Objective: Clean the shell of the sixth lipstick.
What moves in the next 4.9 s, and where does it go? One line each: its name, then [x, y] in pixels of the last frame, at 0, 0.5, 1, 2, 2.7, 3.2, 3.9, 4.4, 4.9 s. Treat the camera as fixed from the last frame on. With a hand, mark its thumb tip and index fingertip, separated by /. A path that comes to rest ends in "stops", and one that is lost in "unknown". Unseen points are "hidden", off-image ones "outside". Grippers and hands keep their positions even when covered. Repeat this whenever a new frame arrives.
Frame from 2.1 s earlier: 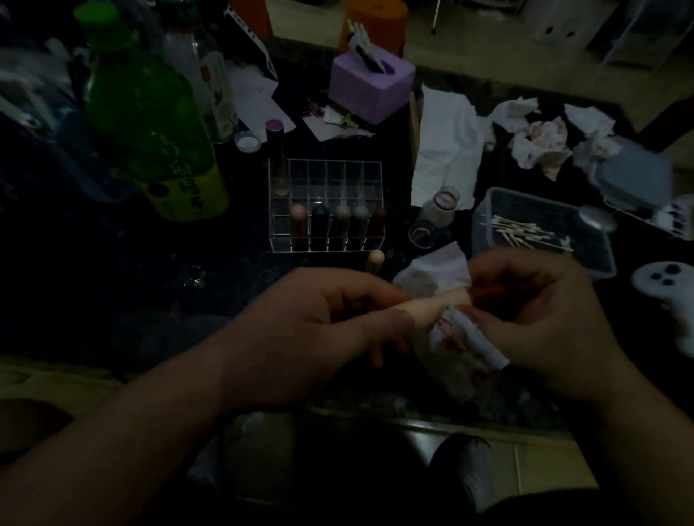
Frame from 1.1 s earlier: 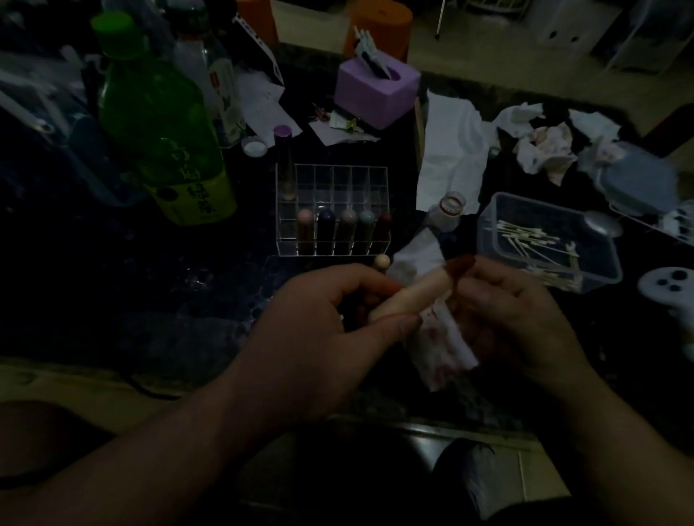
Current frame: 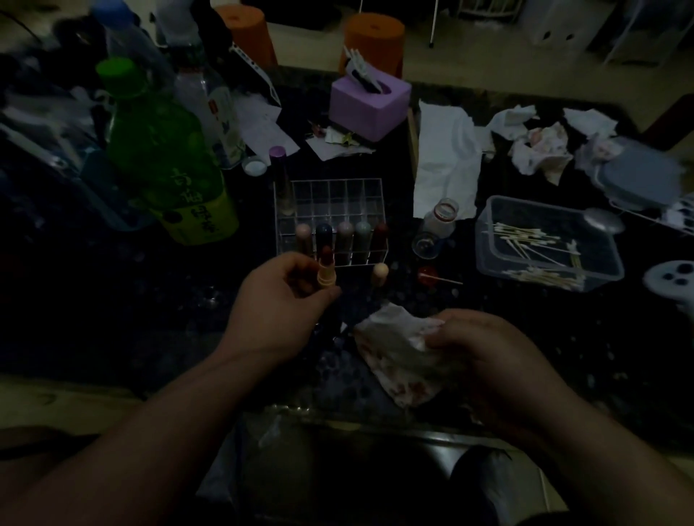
beige lipstick tube with red bullet: [326, 272] [341, 274] stops
beige lipstick cap: [380, 274] [380, 274] hidden hidden [369, 321] [394, 323] [391, 316] [391, 322] [399, 325]
white wipe with red stains: [399, 352] [402, 347] [376, 332] [453, 413] [463, 354] [463, 342] [441, 321] [419, 323] [450, 364]
left hand: [339, 286]/[328, 274] [350, 285]/[343, 278] [352, 283]/[341, 276] [424, 379]/[423, 322] [380, 304]/[391, 302] [401, 302]/[406, 322] [396, 297]/[405, 314] [393, 309]/[398, 318] [414, 344]/[403, 300]
right hand: [418, 341]/[428, 355] [405, 300]/[414, 308] [372, 282]/[371, 284] [428, 362]/[433, 356] [447, 334]/[440, 325] [429, 329]/[427, 315] [416, 324]/[410, 307] [404, 339]/[401, 340] [423, 334]/[447, 324]

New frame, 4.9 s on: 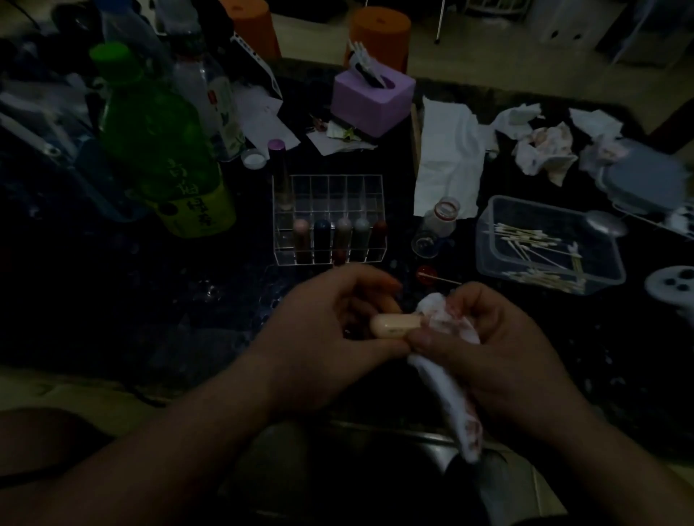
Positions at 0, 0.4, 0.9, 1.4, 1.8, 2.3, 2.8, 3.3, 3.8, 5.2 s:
beige lipstick cap: [396, 325] [398, 325] [384, 314] [393, 335] [390, 325] [389, 322] [375, 322] [395, 321] [384, 317] [376, 305]
white wipe with red stains: [447, 367] [437, 333] [424, 376] [436, 332] [420, 356] [438, 361] [422, 368] [433, 340] [431, 373] [423, 354]
left hand: [410, 345]/[401, 299] [396, 289]/[381, 358] [401, 305]/[386, 339] [410, 294]/[383, 385] [390, 295]/[385, 340] [414, 333]/[395, 311] [399, 317]/[388, 345] [411, 296]/[386, 347] [391, 322]/[385, 330] [381, 295]/[422, 309]
right hand: [420, 335]/[445, 325] [423, 343]/[427, 345] [413, 345]/[421, 335] [411, 338]/[458, 348] [404, 330]/[435, 345] [404, 326]/[436, 328] [406, 346]/[434, 338] [407, 327]/[452, 334] [401, 335]/[389, 316] [433, 325]/[415, 315]

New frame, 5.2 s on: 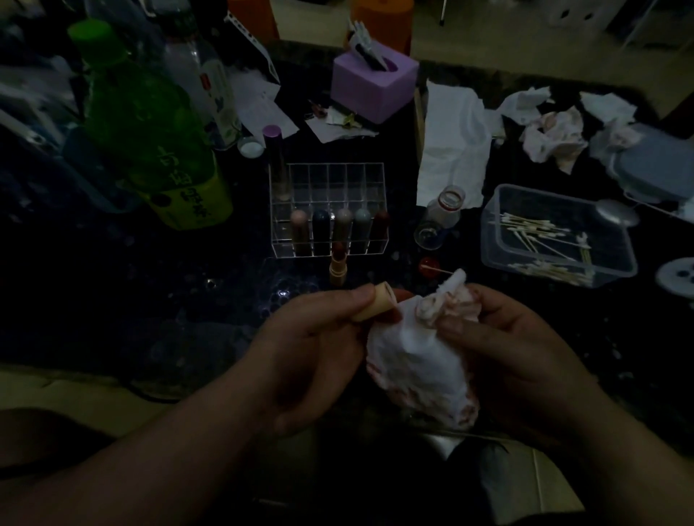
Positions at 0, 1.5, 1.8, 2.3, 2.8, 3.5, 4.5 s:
beige lipstick cap: [376, 302] [368, 330] [365, 328] [360, 318] [368, 301] [371, 281] [391, 309]
white wipe with red stains: [425, 352] [413, 366] stops
cotton swab: [439, 270] [439, 270] [437, 266] [426, 250] [434, 246] [434, 227] [451, 319]
left hand: [381, 291]/[425, 306] [384, 327]/[379, 324] [378, 325]/[375, 323] [355, 307]/[362, 320] [362, 299]/[383, 299] [377, 281]/[393, 289] [394, 322]/[412, 315]
right hand: [437, 322]/[418, 311] [453, 274]/[480, 270] [433, 266]/[447, 260] [438, 249]/[433, 245] [455, 237]/[446, 261] [468, 236]/[459, 255] [442, 318]/[438, 323]

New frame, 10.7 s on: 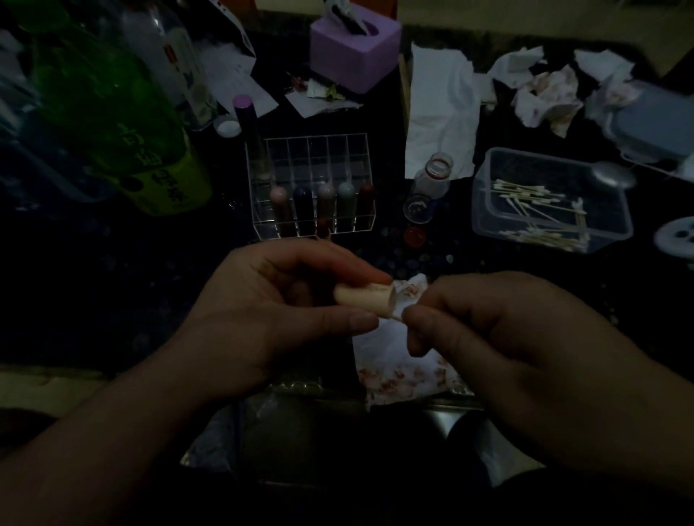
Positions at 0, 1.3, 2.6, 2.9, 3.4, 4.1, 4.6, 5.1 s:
beige lipstick tube with red bullet: [324, 231] [324, 231] [310, 210] [346, 238] [364, 235] [368, 233] [368, 231] [363, 242]
beige lipstick cap: [364, 298] [267, 270] hidden hidden hidden hidden hidden hidden
cotton swab: [397, 319] [400, 227] [395, 219] [379, 237] [379, 244] [379, 246] [378, 244] [372, 258]
left hand: [369, 328]/[379, 288] [277, 265]/[275, 258] [335, 248]/[312, 245] [367, 296]/[374, 284] [371, 281]/[390, 271] [379, 287]/[390, 260] [365, 281]/[372, 257] [389, 302]/[397, 278]
right hand: [396, 307]/[410, 359] [412, 239]/[411, 261] [418, 228]/[406, 244] [391, 260]/[406, 261] [412, 251]/[408, 261] [394, 252]/[409, 265] [404, 250]/[405, 267] [396, 260]/[404, 277]

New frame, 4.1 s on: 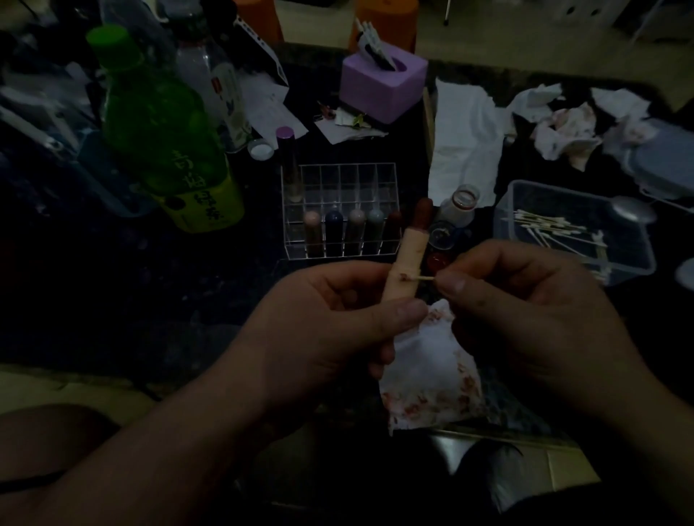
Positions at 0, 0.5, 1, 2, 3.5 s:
beige lipstick tube with red bullet: [409, 264] [407, 262] [403, 273] [395, 273] [418, 258]
cotton swab: [422, 278] [421, 276] [417, 290] [414, 292] [427, 269]
left hand: [424, 317]/[429, 291] [409, 310]/[412, 287] [433, 332]/[436, 309] [424, 321]/[433, 313] [417, 290]/[414, 280]
right hand: [436, 284]/[451, 297] [446, 283]/[447, 299] [440, 293]/[447, 309] [437, 295]/[443, 312] [457, 279]/[445, 285]

